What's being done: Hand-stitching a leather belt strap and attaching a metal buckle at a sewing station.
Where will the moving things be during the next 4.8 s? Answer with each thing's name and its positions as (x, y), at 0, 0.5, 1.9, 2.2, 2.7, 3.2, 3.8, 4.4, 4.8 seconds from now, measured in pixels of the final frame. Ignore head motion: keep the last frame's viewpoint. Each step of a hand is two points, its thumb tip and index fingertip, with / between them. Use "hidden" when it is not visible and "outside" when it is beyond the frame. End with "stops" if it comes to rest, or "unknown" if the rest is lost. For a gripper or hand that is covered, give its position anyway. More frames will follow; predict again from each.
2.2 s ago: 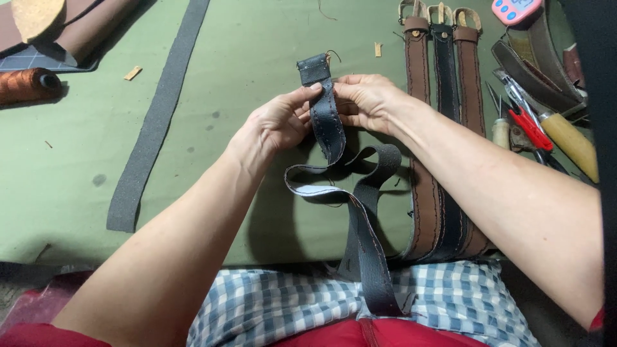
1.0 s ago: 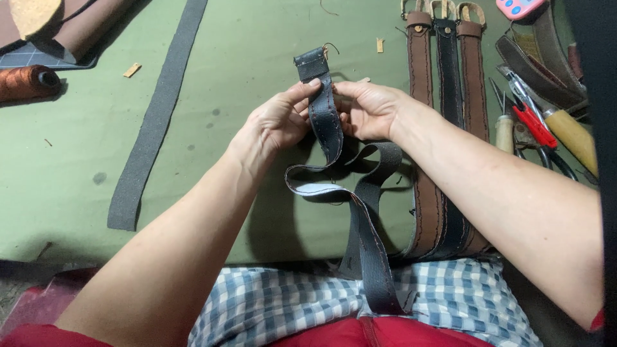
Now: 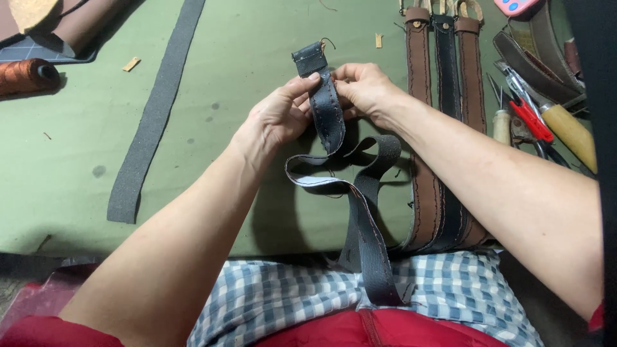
black stitched leather belt: (334, 148) (333, 146) (339, 153) (343, 152) (343, 151) (341, 150) (342, 152) (344, 151) (348, 149)
left hand: (318, 78)/(313, 73) (321, 76)/(314, 69) (333, 71)/(319, 69) (335, 74)/(325, 72) (326, 79)/(326, 71) (346, 77)/(335, 71) (331, 75)/(325, 71) (341, 79)/(333, 75) (342, 67)/(328, 59)
right hand: (328, 83)/(326, 83) (325, 72)/(326, 73) (335, 85)/(335, 81) (347, 82)/(355, 76) (347, 90)/(345, 64) (340, 94)/(336, 76) (337, 89)/(341, 76) (335, 93)/(343, 84) (347, 83)/(346, 63)

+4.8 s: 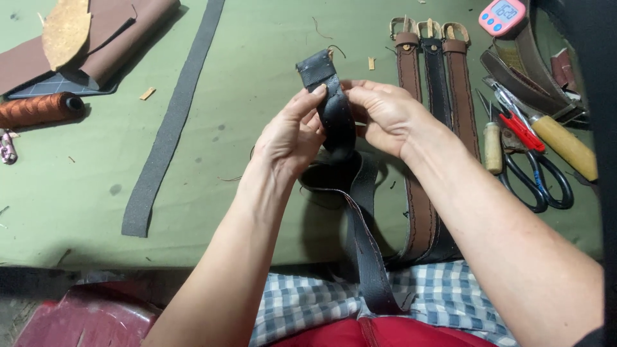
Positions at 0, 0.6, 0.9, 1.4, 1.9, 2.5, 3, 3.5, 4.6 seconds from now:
left hand: (329, 89)/(319, 83) (327, 90)/(319, 83) (331, 89)/(321, 79) (328, 90)/(324, 78) (322, 92)/(319, 86) (319, 98)/(309, 96) (320, 96)/(313, 95) (324, 102)/(321, 99) (326, 102)/(323, 95)
right hand: (336, 103)/(335, 85) (332, 93)/(331, 95) (330, 95)/(327, 95) (326, 79)/(321, 88) (328, 99)/(333, 95) (340, 109)/(331, 100) (333, 96)/(335, 94) (326, 97)/(334, 95) (332, 99)/(334, 94)

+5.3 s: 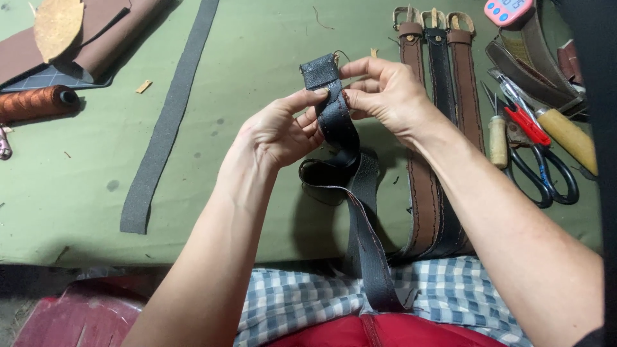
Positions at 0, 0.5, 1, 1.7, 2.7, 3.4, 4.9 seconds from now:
left hand: (325, 96)/(317, 91) (327, 90)/(323, 79) (332, 95)/(324, 82) (329, 93)/(323, 87) (334, 84)/(327, 76) (332, 87)/(327, 76) (331, 90)/(323, 83)
right hand: (338, 95)/(338, 74) (342, 88)/(339, 89) (335, 93)/(338, 93) (333, 94)/(331, 83) (353, 81)/(341, 80) (342, 80)/(333, 89) (341, 87)/(334, 90)

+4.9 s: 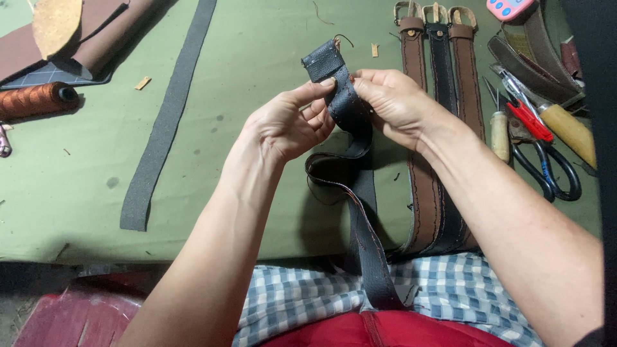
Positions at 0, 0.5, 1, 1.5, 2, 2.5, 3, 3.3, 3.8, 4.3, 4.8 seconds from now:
black stitched leather belt: (358, 149) (358, 150) (355, 149) (351, 144) (359, 141) (356, 143) (346, 148) (341, 143) stops
left hand: (332, 85)/(325, 79) (328, 85)/(322, 84) (331, 79)/(326, 77) (334, 69)/(333, 59) (328, 63)/(324, 61) (331, 64)/(322, 65) (338, 68)/(330, 66) (342, 50)/(335, 55) (339, 53)/(331, 58) (343, 66)/(342, 53) (349, 62)/(341, 48)
right hand: (343, 83)/(335, 86) (343, 85)/(340, 80) (347, 78)/(331, 81) (350, 69)/(341, 77) (346, 66)/(337, 57) (346, 68)/(340, 66) (350, 74)/(337, 75) (352, 58)/(340, 62) (354, 67)/(349, 68) (357, 72)/(351, 69) (358, 73)/(351, 74)

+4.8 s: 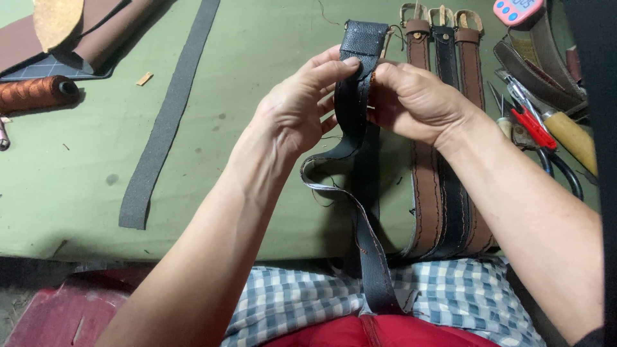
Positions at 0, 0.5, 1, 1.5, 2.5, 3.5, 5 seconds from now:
left hand: (355, 65)/(347, 50) (348, 77)/(348, 52) (345, 80)/(347, 57) (347, 81)/(360, 59) (344, 73)/(354, 65) (336, 77)/(355, 59) (338, 70)/(339, 64)

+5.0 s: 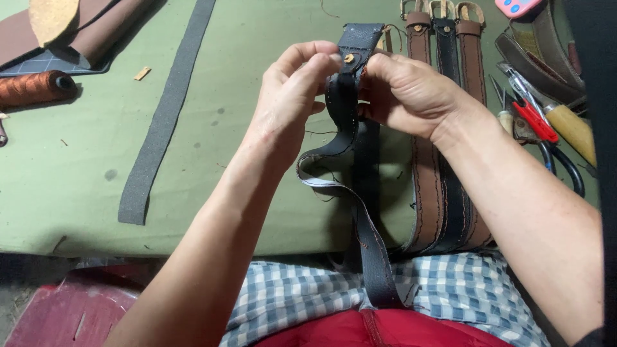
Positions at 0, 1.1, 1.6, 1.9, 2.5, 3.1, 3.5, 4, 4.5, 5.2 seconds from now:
left hand: (335, 63)/(337, 56) (312, 67)/(314, 70) (313, 60)/(301, 26) (331, 57)/(330, 22) (327, 75)/(312, 41) (330, 74)/(306, 38) (326, 81)/(304, 42) (324, 81)/(321, 71) (328, 84)/(342, 71) (309, 75)/(299, 43)
right hand: (353, 75)/(349, 68) (352, 75)/(353, 72) (349, 88)/(338, 78) (343, 87)/(345, 87) (349, 72)/(356, 71) (349, 83)/(341, 73) (340, 93)/(330, 77) (345, 74)/(340, 71) (351, 81)/(357, 77) (345, 74)/(335, 66)

